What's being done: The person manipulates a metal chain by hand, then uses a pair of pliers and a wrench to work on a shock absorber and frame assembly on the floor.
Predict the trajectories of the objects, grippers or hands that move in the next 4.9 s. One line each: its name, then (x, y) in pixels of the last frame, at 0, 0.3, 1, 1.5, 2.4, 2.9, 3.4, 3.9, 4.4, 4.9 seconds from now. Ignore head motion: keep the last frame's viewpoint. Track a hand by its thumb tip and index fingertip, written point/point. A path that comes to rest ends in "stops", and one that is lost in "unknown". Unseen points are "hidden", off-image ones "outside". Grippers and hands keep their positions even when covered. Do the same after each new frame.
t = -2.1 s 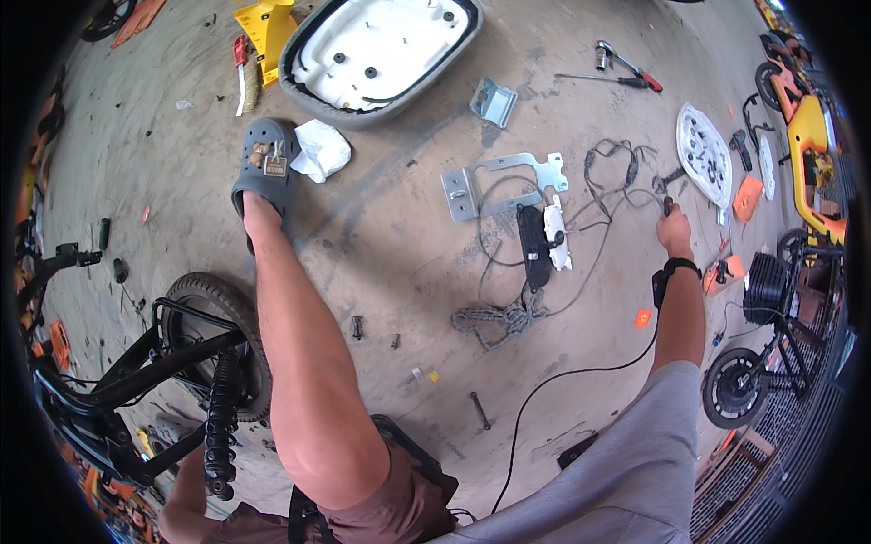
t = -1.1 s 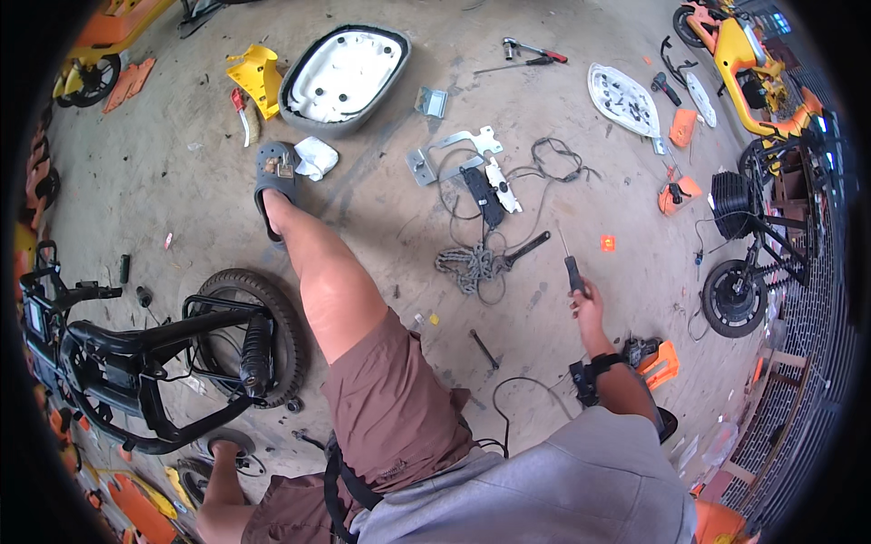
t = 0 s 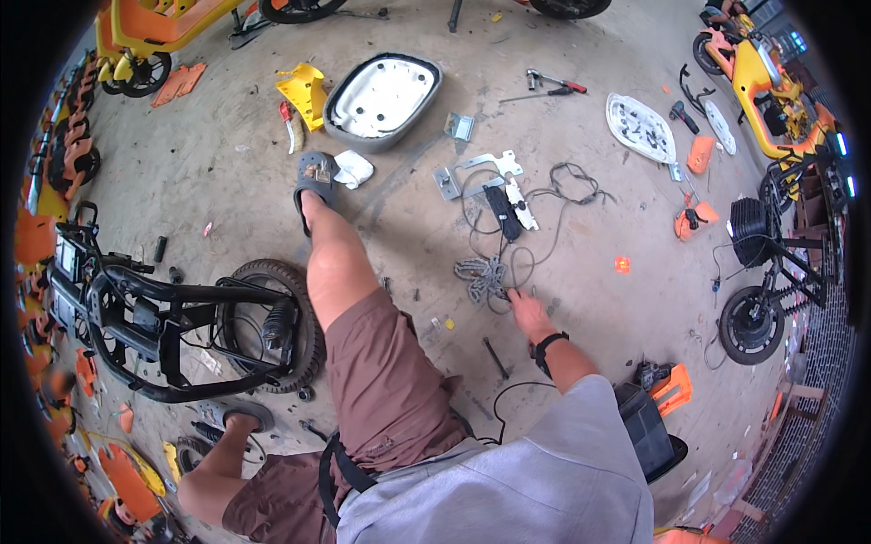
adjustable wrench: (519, 296) (527, 302) (283, 293) (286, 318) (277, 331) (274, 334) (272, 347) (270, 357) stops
black kickstand with spring and bracket: hidden (125, 464) (165, 427) (176, 428) (181, 434) (181, 434) (179, 436) (185, 432) stops
left hand: (129, 498)/(132, 490) (118, 463)/(123, 448) (166, 447)/(179, 414) (175, 446)/(187, 417) (175, 446)/(191, 424) (177, 444)/(196, 431) (174, 449)/(197, 433) (180, 443)/(202, 429) stops
right hand: (513, 304)/(513, 298) (498, 313)/(498, 305) (179, 403)/(154, 373) (174, 396)/(171, 384) (182, 405)/(179, 384) (181, 404)/(182, 387) (182, 409)/(182, 394) (182, 412)/(181, 399) (182, 417)/(192, 409) (180, 419)/(200, 421)

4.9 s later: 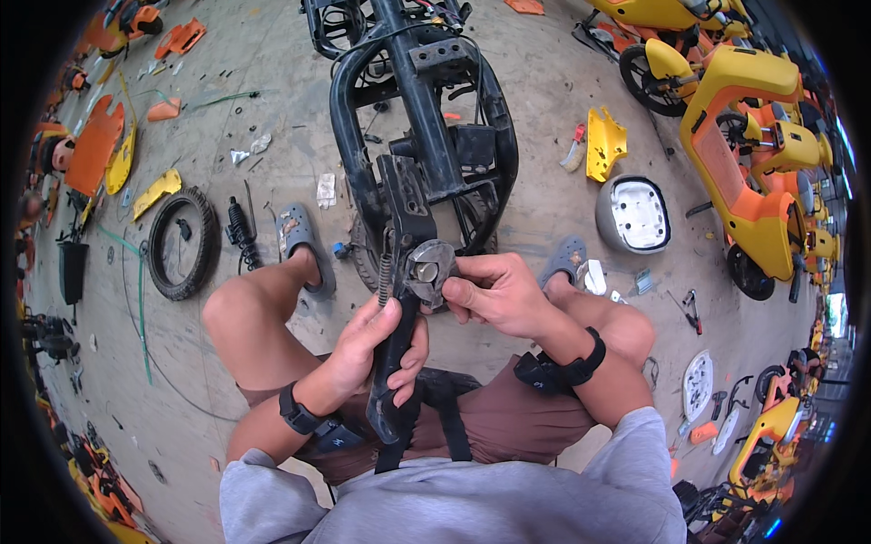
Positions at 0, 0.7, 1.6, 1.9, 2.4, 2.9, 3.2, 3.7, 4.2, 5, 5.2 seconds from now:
adjustable wrench: (444, 276) (445, 275) (429, 296) (418, 300) (403, 290) (413, 321) (441, 345) (516, 284) (499, 237) (473, 262) (480, 257)
black kickstand with spring and bracket: (406, 288) (404, 278) (388, 250) (382, 252) (369, 250) (356, 243) (367, 259) (426, 291) (420, 296) (407, 285) (409, 284)
left hand: (387, 296)/(428, 309) (407, 298)/(416, 307) (402, 285)/(405, 274) (395, 288)/(393, 281) (380, 282)/(375, 271) (365, 269)/(355, 268) (377, 275)/(372, 281) (426, 308)/(420, 330) (416, 315)/(413, 334) (388, 301)/(414, 326) (395, 301)/(420, 308)
right hand: (443, 283)/(438, 298) (445, 275)/(457, 309) (440, 262)/(419, 279) (429, 273)/(417, 281) (405, 314)/(403, 276) (416, 335)/(414, 276) (467, 365)/(423, 351) (468, 290)/(492, 261) (519, 187)/(534, 158) (493, 215)/(510, 239) (503, 198)/(517, 235)

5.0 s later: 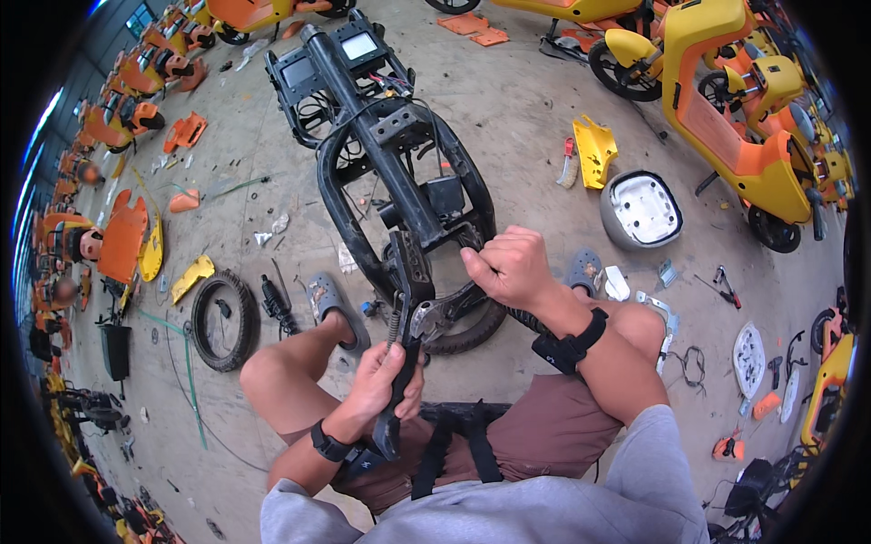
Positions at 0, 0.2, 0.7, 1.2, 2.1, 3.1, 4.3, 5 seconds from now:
adjustable wrench: (463, 296) (466, 291) (470, 268) (457, 283) (401, 320) (395, 324) (528, 276) (498, 307)
black kickstand with spring and bracket: (408, 326) (408, 325) (409, 300) (393, 297) (370, 279) (380, 282) (475, 328) (480, 347)
left hand: (393, 342)/(422, 360) (396, 341)/(424, 344) (386, 357)/(397, 374) (376, 373)/(384, 367) (349, 339)/(381, 343) (371, 318)/(388, 332) (454, 361)/(451, 384) (448, 371)/(442, 405)
right hand: (469, 253)/(492, 270) (472, 236)/(496, 264) (485, 236)/(519, 257) (461, 285)/(490, 305) (396, 362)/(403, 347) (396, 409)/(402, 334) (580, 166)/(559, 168) (559, 136)/(540, 208)

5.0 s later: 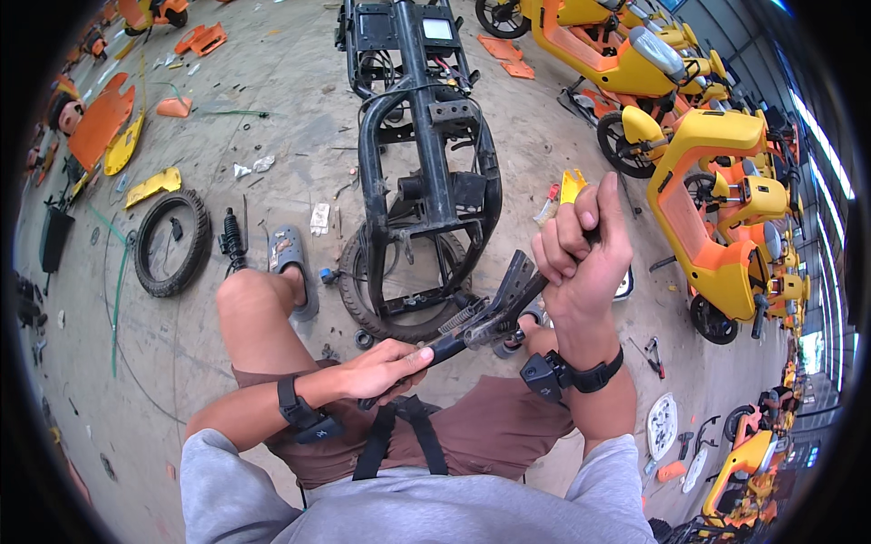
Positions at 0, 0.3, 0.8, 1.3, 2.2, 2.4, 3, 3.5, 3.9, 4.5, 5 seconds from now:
adjustable wrench: (531, 290) (531, 283) (479, 271) (496, 294) (451, 330) (442, 325) (420, 294) (410, 287) (407, 276) (412, 275) (414, 286)
black kickstand with spring and bracket: (465, 333) (445, 316) (414, 269) (443, 291) (458, 282) (448, 278) (396, 253) stops
left hand: (432, 348)/(410, 384) (417, 336)/(408, 377) (390, 301)/(406, 336) (398, 325)/(396, 340) (412, 313)/(427, 334) (400, 309)/(416, 341) (365, 286)/(404, 329) (369, 282)/(415, 317) (374, 276)/(415, 304) (384, 277)/(422, 295) (370, 296)/(408, 315)
right hand: (623, 179)/(592, 223) (638, 210)/(621, 233) (539, 265)/(536, 275) (516, 244)/(500, 273) (450, 316)/(419, 337) (453, 317)/(421, 323) (444, 329)/(424, 280) (427, 327)/(412, 291) (433, 323)/(424, 282) (396, 321)/(413, 287) (392, 319)/(415, 299)

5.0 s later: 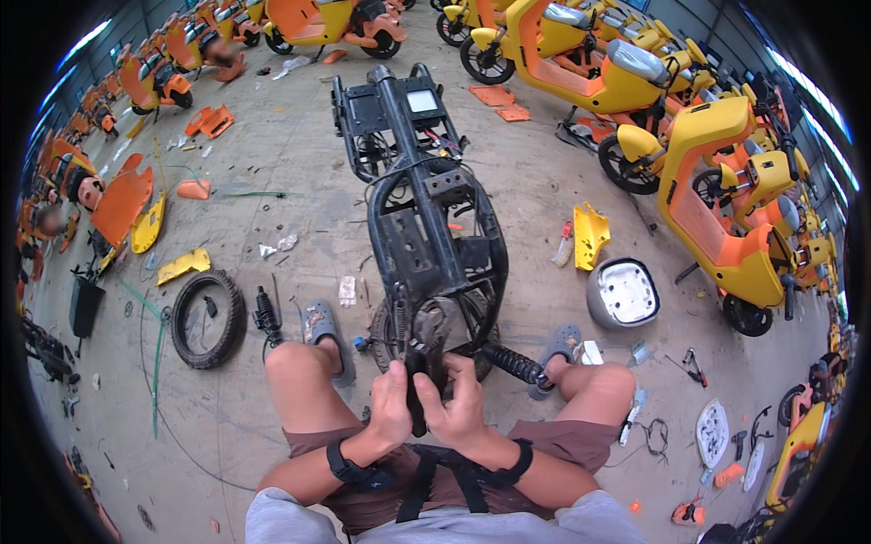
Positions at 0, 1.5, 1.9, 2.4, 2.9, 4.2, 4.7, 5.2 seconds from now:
adjustable wrench: (433, 348) (449, 370) (452, 362) (480, 360) (488, 367) stops
black kickstand with spring and bracket: (412, 320) (445, 335) (444, 331) (443, 352) (443, 342) (446, 355) (447, 365) (447, 367)
left hand: (394, 361)/(433, 373) (422, 365)/(434, 391) (423, 363)/(428, 386) (415, 362)/(423, 404) (415, 365)/(426, 403) (418, 378)/(416, 416) stops
right hand: (416, 379)/(436, 359) (454, 353)/(458, 349) (435, 366)/(448, 350) (464, 373)/(472, 368) (492, 357)/(481, 368) (497, 361)/(478, 370) (482, 370)/(487, 382) (479, 369)/(479, 388)

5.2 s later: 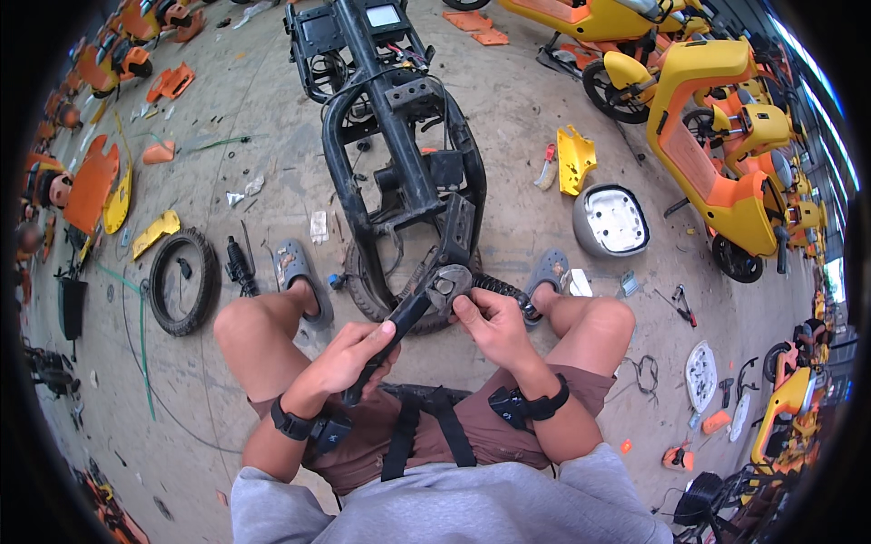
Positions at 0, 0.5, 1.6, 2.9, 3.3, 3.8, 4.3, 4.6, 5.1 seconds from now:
adjustable wrench: (460, 296) (460, 300) (452, 302) (459, 329) (504, 288) (483, 279) stops
black kickstand with spring and bracket: (419, 299) (418, 301) (421, 289) (435, 270) (419, 280) (423, 290) stops
left hand: (390, 320)/(389, 362) (387, 320)/(386, 363) (398, 313)/(405, 354) (404, 304)/(400, 328) (391, 308)/(391, 350) (400, 312)/(405, 354) (404, 312)/(408, 353) unknown
right hand: (455, 301)/(458, 321) (457, 305)/(462, 321) (453, 294)/(436, 317) (483, 307)/(437, 328) (511, 293)/(507, 272) (496, 285)/(492, 259) (511, 285)/(490, 257) (516, 287)/(490, 258) (501, 288)/(491, 263)

